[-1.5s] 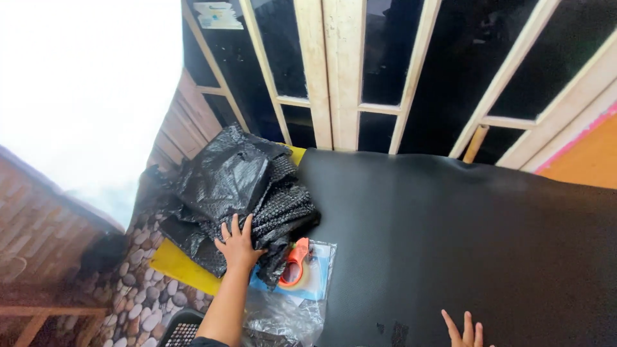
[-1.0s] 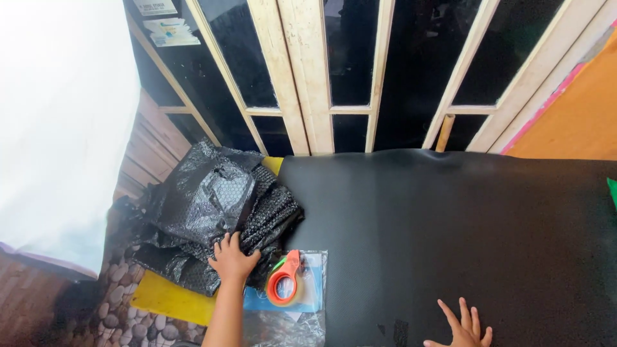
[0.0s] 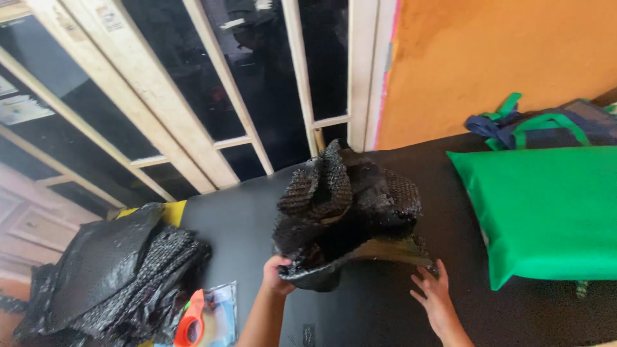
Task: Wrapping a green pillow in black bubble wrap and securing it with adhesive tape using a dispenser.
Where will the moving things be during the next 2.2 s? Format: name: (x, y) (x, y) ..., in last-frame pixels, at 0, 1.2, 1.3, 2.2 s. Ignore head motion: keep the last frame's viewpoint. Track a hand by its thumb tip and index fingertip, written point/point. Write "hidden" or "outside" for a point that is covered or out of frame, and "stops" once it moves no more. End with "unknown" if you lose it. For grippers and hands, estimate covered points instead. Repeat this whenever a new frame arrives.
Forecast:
black bubble wrap sheet: (342, 222) (341, 211) (347, 221) (364, 250)
left hand: (289, 261)/(304, 245) (232, 253)/(231, 255) (231, 253)/(231, 254) (269, 265)/(250, 242)
right hand: (428, 279)/(441, 263) (444, 239)/(448, 241) (470, 247)/(473, 253) (482, 262)/(499, 263)

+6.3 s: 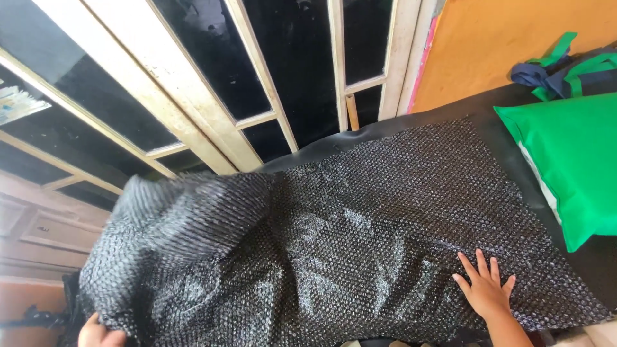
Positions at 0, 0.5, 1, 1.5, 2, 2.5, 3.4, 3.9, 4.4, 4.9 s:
black bubble wrap sheet: (333, 246) (329, 243) (327, 242) (327, 242) (327, 242) (327, 242) (327, 242) (327, 242) (327, 242) (225, 284)
green pillow with handles: (574, 164) (574, 164) (574, 164) outside outside outside (561, 158) (371, 237) stops
right hand: (454, 272)/(460, 253) (454, 274)/(459, 255) (453, 278)/(458, 258) (559, 201)/(590, 192) (602, 166)/outside (535, 188)/(539, 193) unknown

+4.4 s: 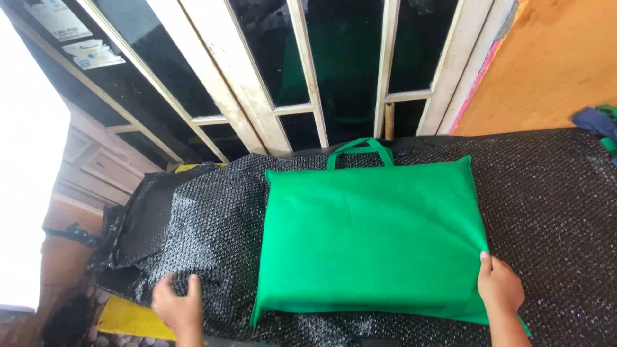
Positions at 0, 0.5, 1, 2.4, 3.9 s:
black bubble wrap sheet: (236, 246) (231, 248) (231, 250) (322, 242) (326, 231)
green pillow with handles: (374, 241) (378, 238) (381, 239) (436, 234) (436, 234)
left hand: (196, 275)/(174, 272) (166, 277)/(157, 281) (146, 271)/(146, 267) (334, 294)/(329, 279) (291, 289)/(266, 259)
right hand: (486, 252)/(485, 260) (498, 248)/(494, 259) (498, 252)/(503, 261) (344, 277)/(341, 263) (348, 287)/(345, 268)

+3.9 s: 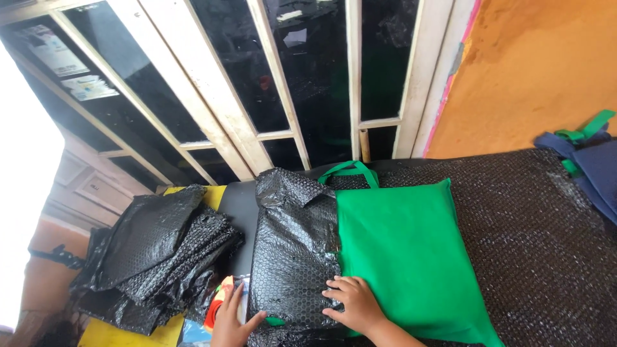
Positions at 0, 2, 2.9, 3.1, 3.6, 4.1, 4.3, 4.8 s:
black bubble wrap sheet: (304, 255) (498, 255) (366, 263) (359, 264) (352, 268) (352, 268) (352, 268) (352, 262)
left hand: (269, 314)/(246, 284) (326, 304)/(306, 274) (316, 283)/(311, 263) (318, 283)/(313, 266) (330, 294)/(312, 266) (330, 295)/(312, 266) (331, 294)/(312, 266) (326, 303)/(322, 269)
right hand: (324, 311)/(322, 293) (594, 290)/(591, 283) (343, 346)/(321, 313) outside/(321, 315) (360, 306)/(359, 296) (366, 302)/(381, 271) (360, 300)/(376, 271) (348, 297)/(347, 285)

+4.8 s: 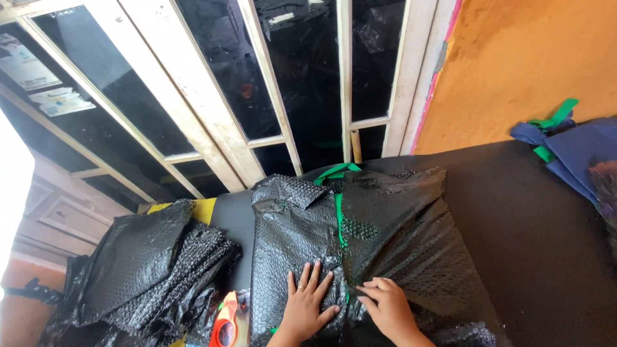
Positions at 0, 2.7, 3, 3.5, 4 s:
black bubble wrap sheet: (364, 260) (352, 225) (348, 227) (348, 227) (348, 241)
left hand: (340, 306)/(332, 272) (332, 270)/(330, 260) (327, 267)/(325, 261) (325, 266)/(328, 266) (346, 279)/(335, 255)
right hand: (361, 298)/(359, 286) (336, 237)/(348, 240) (328, 250)/(333, 252) (322, 248)/(331, 243) (345, 195)/(344, 188)

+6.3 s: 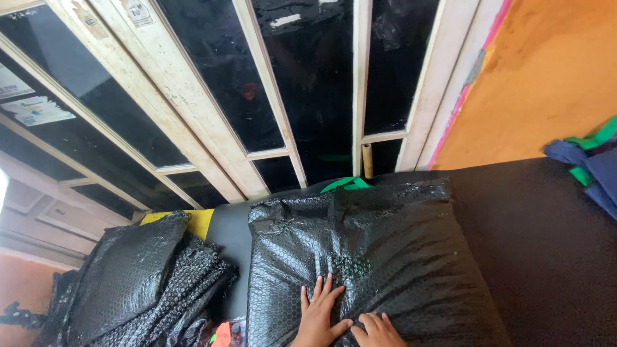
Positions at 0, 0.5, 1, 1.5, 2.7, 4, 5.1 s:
black bubble wrap sheet: (366, 268) (366, 268) (373, 280) (447, 270) (450, 264) (453, 261) (463, 269)
green pillow with handles: (347, 184) (347, 184) (351, 188) (423, 174) (448, 176) stops
left hand: (354, 320)/(343, 287) (279, 321)/(270, 295) outside/(255, 329) (364, 337)/(335, 296) (381, 336)/(379, 333) (376, 339)/(376, 331) outside
right hand: (348, 344)/(350, 328) outside/(357, 336) outside/(360, 335) outside/(443, 303) outside/(459, 308) (436, 346)/(438, 299) unknown

